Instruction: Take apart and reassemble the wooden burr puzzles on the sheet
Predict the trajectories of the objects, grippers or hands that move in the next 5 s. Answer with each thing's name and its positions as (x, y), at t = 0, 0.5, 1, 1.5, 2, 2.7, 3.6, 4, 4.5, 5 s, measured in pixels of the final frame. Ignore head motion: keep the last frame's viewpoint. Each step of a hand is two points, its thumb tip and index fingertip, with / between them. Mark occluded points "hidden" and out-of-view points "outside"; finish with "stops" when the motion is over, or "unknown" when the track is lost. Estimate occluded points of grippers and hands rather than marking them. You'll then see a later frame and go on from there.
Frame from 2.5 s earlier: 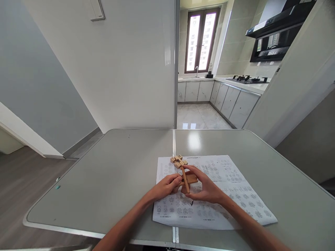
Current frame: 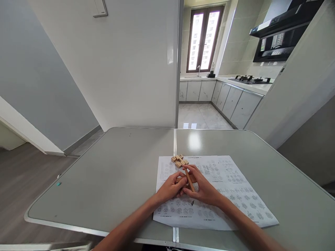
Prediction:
dark wooden cross burr puzzle: (187, 180) (182, 171) (171, 162) (171, 162) (171, 162) (166, 160) (173, 163) (173, 164) stops
dark notched wooden puzzle slat: hidden (187, 186) (187, 183) (197, 167) (196, 166) (185, 151) (177, 161) hidden hidden hidden
left hand: (189, 177)/(185, 183) (181, 170)/(183, 174) (170, 164)/(173, 165) (169, 163)/(172, 166) (169, 164)/(172, 165) (167, 161)/(168, 165) (172, 165)/(169, 171) (174, 168)/(169, 174) (172, 167)/(168, 175) (173, 166)/(172, 176)
right hand: (185, 190)/(182, 167) (189, 186)/(188, 162) (187, 195)/(184, 173) (199, 171)/(198, 154) (199, 166)/(194, 159) (187, 152)/(186, 158) (183, 162)/(177, 166) (180, 166)/(174, 166) stops

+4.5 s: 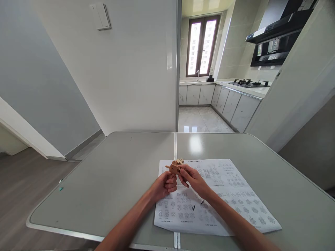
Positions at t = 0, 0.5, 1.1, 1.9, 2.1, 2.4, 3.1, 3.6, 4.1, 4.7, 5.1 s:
dark wooden cross burr puzzle: (174, 169) (174, 170) (174, 166) (175, 173) (174, 174) (175, 172) (178, 168) (197, 152) (221, 156) stops
left hand: (174, 171)/(170, 179) (175, 170)/(173, 180) (173, 173)/(173, 177) (175, 174)/(172, 186) (174, 172)/(176, 186) (178, 175)/(181, 184) (177, 175)/(179, 182) (171, 166)/(175, 173) stops
right hand: (181, 169)/(175, 170) (181, 170)/(175, 169) (183, 168)/(180, 172) (183, 173)/(180, 177) (183, 172)/(180, 177) (183, 170)/(180, 174) (184, 171)/(181, 178) (199, 157)/(197, 159) (217, 153)/(218, 157) (219, 152)/(218, 157) (182, 174)/(181, 163)

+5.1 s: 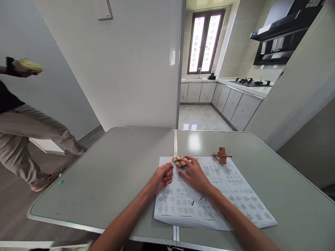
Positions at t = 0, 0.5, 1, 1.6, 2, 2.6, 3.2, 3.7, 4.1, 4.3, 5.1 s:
light wooden burr puzzle: (180, 162) (176, 169) (172, 166) (173, 164) (176, 168) (175, 168) (174, 171) (175, 169) (175, 169) (174, 170) (166, 163)
left hand: (171, 163)/(172, 169) (175, 177)/(173, 161) (173, 173)/(169, 159) (174, 172)/(170, 158) (179, 177)/(175, 160) (180, 177)/(174, 159) (181, 180)/(178, 161) (181, 177)/(178, 168) (178, 169)/(176, 175) (174, 166)/(175, 173) (164, 158)/(167, 163)
right hand: (182, 170)/(181, 160) (180, 178)/(176, 164) (185, 169)/(181, 162) (184, 165)/(182, 161) (183, 166)/(178, 165) (181, 169)/(179, 166) (181, 168)/(178, 167) (182, 166)/(181, 167) (181, 169)/(181, 165) (180, 171)/(181, 169) (175, 177)/(170, 166)

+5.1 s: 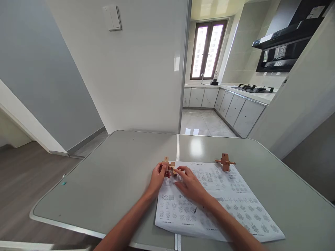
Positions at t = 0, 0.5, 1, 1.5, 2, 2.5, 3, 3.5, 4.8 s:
light wooden burr puzzle: (170, 167) (172, 167) (179, 168) (183, 174) (182, 175) (181, 176) (181, 176) (179, 175) (188, 161)
left hand: (167, 162)/(170, 167) (169, 163)/(171, 168) (175, 168)/(178, 166) (179, 173)/(181, 169) (180, 174)/(179, 170) (180, 175)/(181, 170) (187, 188)/(183, 168) (186, 186)/(182, 167) (179, 173)/(174, 161)
right hand: (178, 182)/(173, 171) (180, 176)/(178, 174) (189, 166)/(183, 165) (187, 170)/(180, 169) (185, 176)/(179, 171) (180, 181)/(178, 176) (183, 174)/(177, 178) (185, 171)/(182, 171) (191, 165)/(187, 168)

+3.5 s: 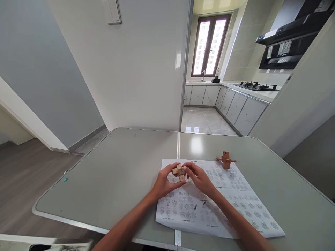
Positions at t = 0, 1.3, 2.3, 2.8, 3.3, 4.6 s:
dark wooden cross burr puzzle: (226, 160) (226, 160) (226, 160) (226, 160) (226, 159) (199, 159)
light wooden burr puzzle: (180, 173) (189, 159) (215, 160) stops
left hand: (186, 184)/(182, 165) (179, 170)/(174, 159) (179, 173)/(178, 170) (179, 173)/(179, 172) (179, 173)/(179, 173) (181, 176)/(178, 167)
right hand: (185, 168)/(182, 168) (191, 162)/(187, 165) (209, 157)/(207, 160) (197, 158)/(196, 162) (242, 153)/(240, 153) (207, 155)/(203, 156)

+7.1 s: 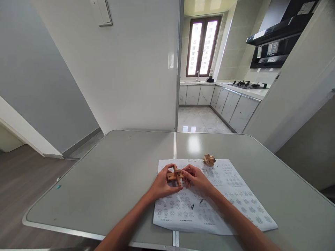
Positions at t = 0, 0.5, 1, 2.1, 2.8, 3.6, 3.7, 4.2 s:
dark wooden cross burr puzzle: (176, 176) (178, 175) (177, 175) (178, 176) (177, 173) (170, 169) (171, 170) (179, 173)
left hand: (181, 189)/(177, 167) (176, 175)/(177, 166) (173, 172)/(177, 165) (179, 177)/(179, 166) (175, 171)/(175, 174) (170, 164)/(171, 168) (172, 166)/(173, 168) (171, 166)/(176, 170)
right hand: (182, 170)/(183, 174) (183, 170)/(185, 175) (182, 170)/(184, 175) (181, 172)/(181, 174) (178, 183)/(179, 163) (178, 186)/(176, 167) (178, 185)/(179, 161) (178, 184)/(179, 162)

